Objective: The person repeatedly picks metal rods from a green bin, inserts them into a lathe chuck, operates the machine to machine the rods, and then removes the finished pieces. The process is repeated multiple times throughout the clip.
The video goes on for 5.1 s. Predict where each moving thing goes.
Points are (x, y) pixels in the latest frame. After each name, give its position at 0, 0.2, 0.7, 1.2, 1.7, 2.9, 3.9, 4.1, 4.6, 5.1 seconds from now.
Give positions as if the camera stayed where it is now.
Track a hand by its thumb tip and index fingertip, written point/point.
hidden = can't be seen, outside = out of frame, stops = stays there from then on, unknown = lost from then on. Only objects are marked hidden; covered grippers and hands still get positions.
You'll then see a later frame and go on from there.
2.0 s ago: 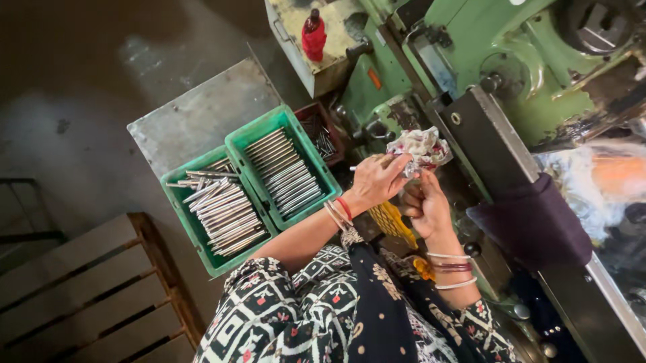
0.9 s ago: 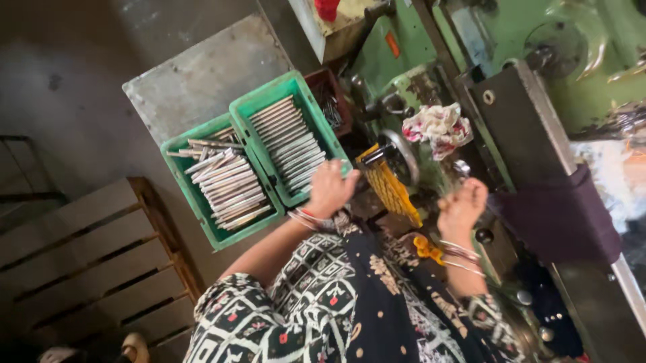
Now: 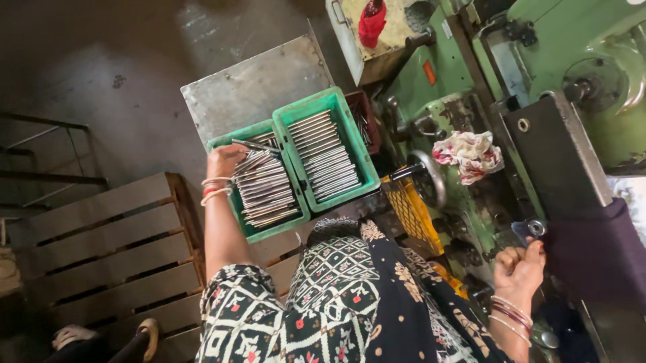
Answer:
steel rod: (254, 146) (224, 132) (445, 200) (471, 221) (515, 208) outside outside outside outside outside
metal drive dog clamp: (534, 229) (528, 234) (469, 187) (505, 200) (501, 248) outside outside outside outside outside
left hand: (246, 149)/(246, 141) (210, 119)/(213, 112) (471, 195)/(485, 177) (512, 204)/(520, 194) (523, 265)/(518, 252) outside outside outside outside outside
right hand: (541, 241)/(531, 243) (533, 244)/(523, 243) (477, 199)/(462, 204) (524, 214)/(508, 216) (501, 248)/(483, 268) outside outside outside outside outside

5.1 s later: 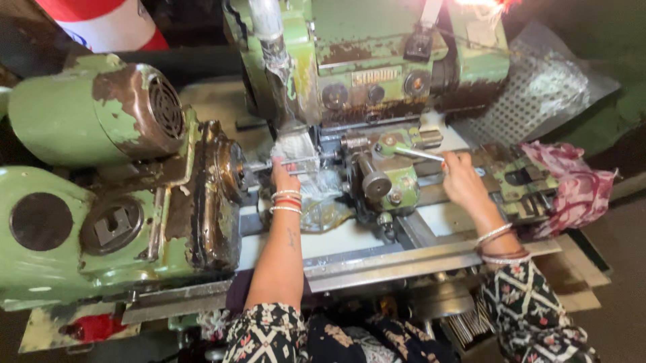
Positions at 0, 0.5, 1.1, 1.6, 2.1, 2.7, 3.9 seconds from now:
steel rod: (302, 171) (239, 218) (97, 323) outside outside outside outside
metal drive dog clamp: hidden hidden (127, 298) (219, 335) (206, 353) (220, 362) outside
left hand: (269, 150)/(279, 150) (314, 154)/(310, 159) (118, 313)/(100, 310) (207, 360)/(188, 357) outside outside outside
right hand: (444, 166)/(441, 157) (558, 246)/(555, 243) (404, 303)/(400, 296) (233, 329)/(230, 335) (207, 350)/(206, 362) outside outside

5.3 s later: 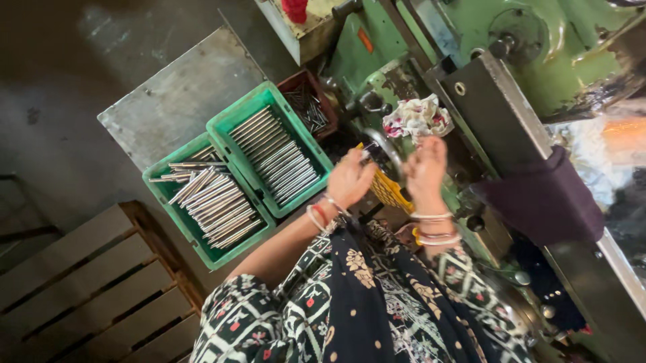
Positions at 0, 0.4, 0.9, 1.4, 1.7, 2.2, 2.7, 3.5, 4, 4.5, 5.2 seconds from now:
steel rod: (358, 161) (276, 163) hidden hidden hidden hidden hidden hidden hidden hidden hidden
steel rod: hidden hidden (198, 160) (176, 151) (346, 141) (403, 177) (438, 181) (573, 227) outside outside outside
metal drive dog clamp: (422, 143) (444, 157) (460, 159) (444, 161) (415, 151) (430, 146) (444, 196) (592, 290) outside outside outside
left hand: (366, 162)/(359, 149) (284, 160)/(286, 162) (201, 169)/(191, 159) (147, 131)/(151, 127) (355, 137)/(361, 118) (431, 155)/(436, 141) (452, 203)/(475, 184) (586, 291)/(572, 273) outside outside outside
right hand: (426, 141)/(425, 144) (451, 167)/(446, 170) (467, 169)/(459, 171) (450, 169)/(442, 173) (423, 157)/(418, 158) (443, 159)/(433, 163) (449, 194)/(443, 206) (549, 258)/(542, 275) outside outside outside

